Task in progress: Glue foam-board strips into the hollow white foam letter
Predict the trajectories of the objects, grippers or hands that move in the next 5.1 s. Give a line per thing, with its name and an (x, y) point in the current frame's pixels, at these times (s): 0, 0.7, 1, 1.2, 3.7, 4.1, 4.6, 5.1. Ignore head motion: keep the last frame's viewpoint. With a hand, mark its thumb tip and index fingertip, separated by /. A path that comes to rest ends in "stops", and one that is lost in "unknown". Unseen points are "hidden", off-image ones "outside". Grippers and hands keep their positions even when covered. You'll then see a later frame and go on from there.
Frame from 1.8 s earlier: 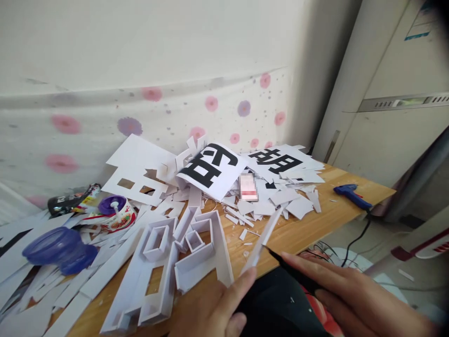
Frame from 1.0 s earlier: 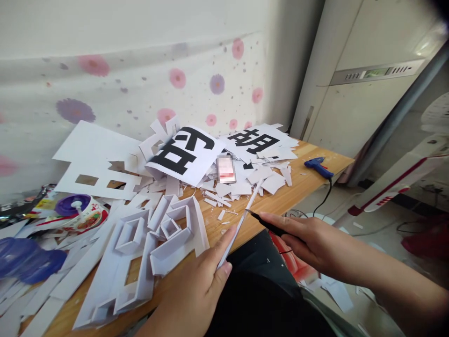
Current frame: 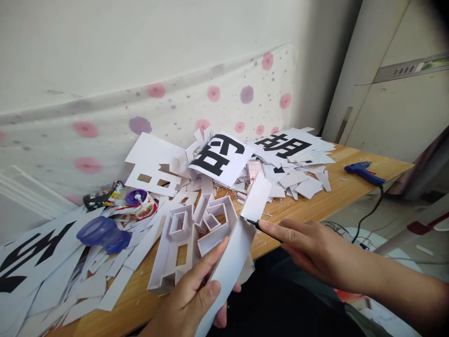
long white foam-board strip: (232, 264) (194, 270) (198, 281) (200, 285) (136, 252) (141, 249) (147, 246) (147, 246)
small white foam-board piece: hidden hidden hidden hidden (257, 215) (255, 216) (251, 209) (216, 241)
black utility knife: (265, 230) (224, 224) (229, 233) (232, 239) (292, 215) stops
left hand: (215, 277)/(220, 244) (205, 249)/(215, 270) (203, 266)/(217, 283) (204, 273)/(217, 297) (155, 219)/(156, 221) (183, 194)/(180, 189) (174, 233)/(180, 227) (195, 265)/(206, 254)
right hand: (290, 246)/(259, 223) (250, 241)/(210, 225) (253, 249)/(213, 238) (257, 254)/(215, 245) (254, 219)/(253, 198) (255, 217)/(254, 197) (253, 211)/(253, 203) (224, 244)/(226, 246)

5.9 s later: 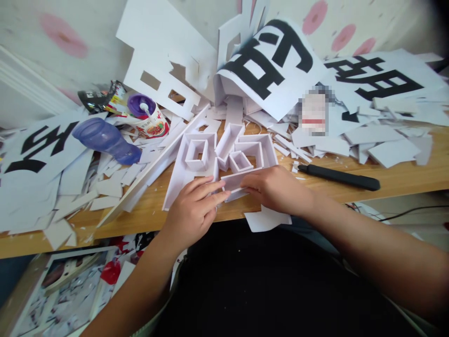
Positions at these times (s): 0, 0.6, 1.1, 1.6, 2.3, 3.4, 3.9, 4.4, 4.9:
small white foam-board piece: (240, 181) (237, 183) (241, 179) (247, 180) (245, 180) (247, 177) (246, 173) (242, 173) (231, 181)
blue hot glue gun: hidden hidden hidden outside outside outside (448, 144) (401, 145) (311, 166)
left hand: (211, 201)/(230, 194) (209, 201)/(229, 194) (233, 189)/(236, 193) (234, 187)/(233, 196) (235, 186)/(234, 196) (237, 185)/(232, 195) (238, 167)/(229, 181) (234, 166)/(229, 179) (217, 176)/(220, 186)
right hand: (248, 187)/(246, 191) (248, 188)/(248, 195) (244, 190)/(246, 194) (265, 181)/(264, 184) (263, 178)/(264, 185) (304, 156)/(296, 152) unknown

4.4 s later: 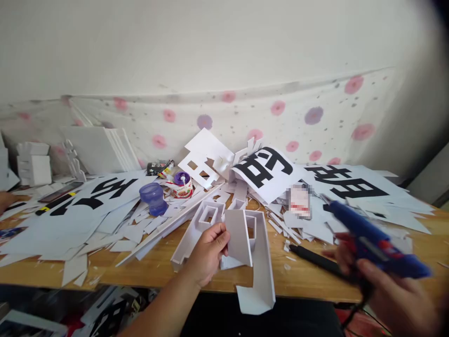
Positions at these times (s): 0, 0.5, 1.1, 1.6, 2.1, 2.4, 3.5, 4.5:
small white foam-board piece: (238, 237) (230, 241) (228, 240) (234, 248) (233, 250) (232, 256) (229, 243) (225, 233)
blue hot glue gun: (372, 243) (301, 247) (299, 243) (288, 265) (284, 265) (294, 257) (307, 259) (285, 233)
left hand: (233, 230)/(230, 240) (222, 235)/(223, 245) (220, 236)/(220, 248) (223, 242)/(223, 256) (221, 249)/(215, 264) (219, 249)/(214, 262) (220, 240)/(221, 250) (220, 234)/(221, 237)
right hand: (348, 263)/(328, 244) (284, 261)/(267, 257) (277, 261)/(265, 256) (269, 261)/(262, 252) (271, 257)/(262, 247) (269, 252)/(268, 252) (263, 267)/(263, 269) (276, 250)/(262, 245)

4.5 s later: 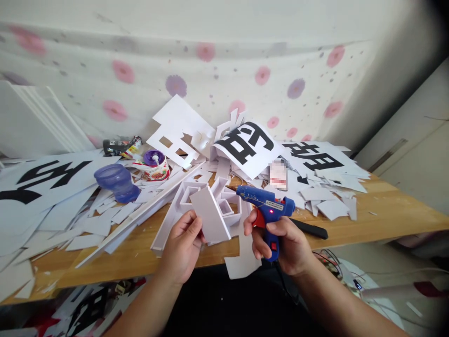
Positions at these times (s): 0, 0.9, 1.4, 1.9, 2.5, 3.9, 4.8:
small white foam-board piece: (210, 215) (156, 233) (151, 233) (154, 228) (215, 216) (254, 229) (267, 258)
blue hot glue gun: (267, 206) (145, 197) (140, 195) (142, 191) (204, 174) (231, 184) (225, 200)
translucent glue stick: hidden hidden (137, 166) (141, 159) (268, 164) (290, 192) (284, 199)
left hand: (206, 218)/(206, 220) (144, 232)/(152, 219) (140, 234)/(147, 219) (141, 233)/(140, 220) (203, 219)/(202, 200) (242, 230)/(245, 232) (264, 257)/(256, 260)
right hand: (267, 226)/(253, 222) (159, 192)/(167, 188) (143, 172)/(144, 165) (134, 151)/(140, 150) (309, 153)/(309, 158) (312, 186)/(310, 206) (282, 199)/(282, 195)

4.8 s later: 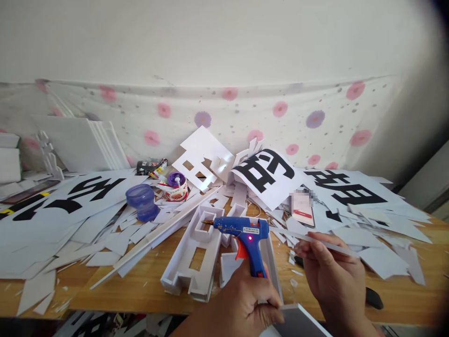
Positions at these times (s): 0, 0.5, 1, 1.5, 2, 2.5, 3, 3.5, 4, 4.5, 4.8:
small white foam-board piece: (298, 323) (299, 327) (286, 313) (238, 244) (239, 243) (235, 238) (236, 240) (234, 240) (230, 235) (226, 232) (227, 233)
blue hot glue gun: (244, 232) (250, 233) (277, 229) (291, 239) (294, 245) (291, 250) (293, 249) (294, 250) (292, 255) (292, 258) (293, 259)
translucent glue stick: (316, 242) (320, 245) (356, 272) (391, 280) (400, 300) (391, 305) (389, 306) (390, 302) (389, 306) (386, 307) (389, 309)
left hand: (295, 323)/(282, 322) outside (274, 309)/(271, 310) (230, 237)/(232, 239) (230, 240)/(230, 243) (226, 237)/(225, 246) (228, 239)/(226, 247) (225, 239)/(222, 249) (220, 236)/(221, 236) (218, 232)/(219, 233) (218, 233)/(220, 236)
right hand: (312, 241)/(312, 236) (307, 241)/(305, 244) (273, 240)/(264, 241) (276, 255)/(271, 252) (276, 257)/(272, 255) (273, 262)/(271, 259) (274, 261)/(269, 259) (276, 265)/(267, 255) (274, 270)/(266, 262) (275, 277)/(269, 275) (274, 274)/(271, 274)

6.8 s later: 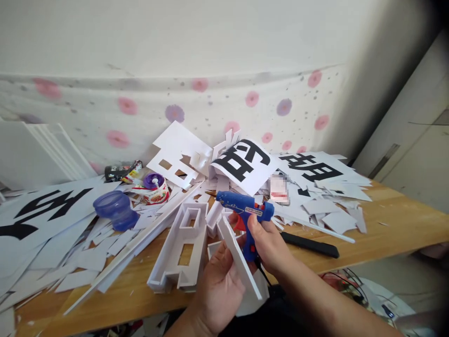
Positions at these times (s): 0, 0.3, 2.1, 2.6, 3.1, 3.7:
small white foam-board piece: (240, 257) (242, 269) (211, 236) (195, 232) (182, 236) (173, 243)
blue hot glue gun: (245, 208) (241, 212) (282, 218) (267, 249) (256, 252) (245, 253)
translucent glue stick: (314, 227) (311, 235) (340, 253) (321, 269) (306, 269) (296, 271)
left hand: (232, 248)/(237, 256) (235, 256)/(241, 256) (204, 238)/(214, 231) (187, 234)/(192, 231) (171, 239)/(178, 236) (161, 245)/(167, 247)
right hand: (248, 213)/(233, 219) (246, 220)/(225, 227) (270, 236)/(257, 228) (246, 269)/(243, 263) (236, 270)/(234, 262) (226, 274)/(228, 269)

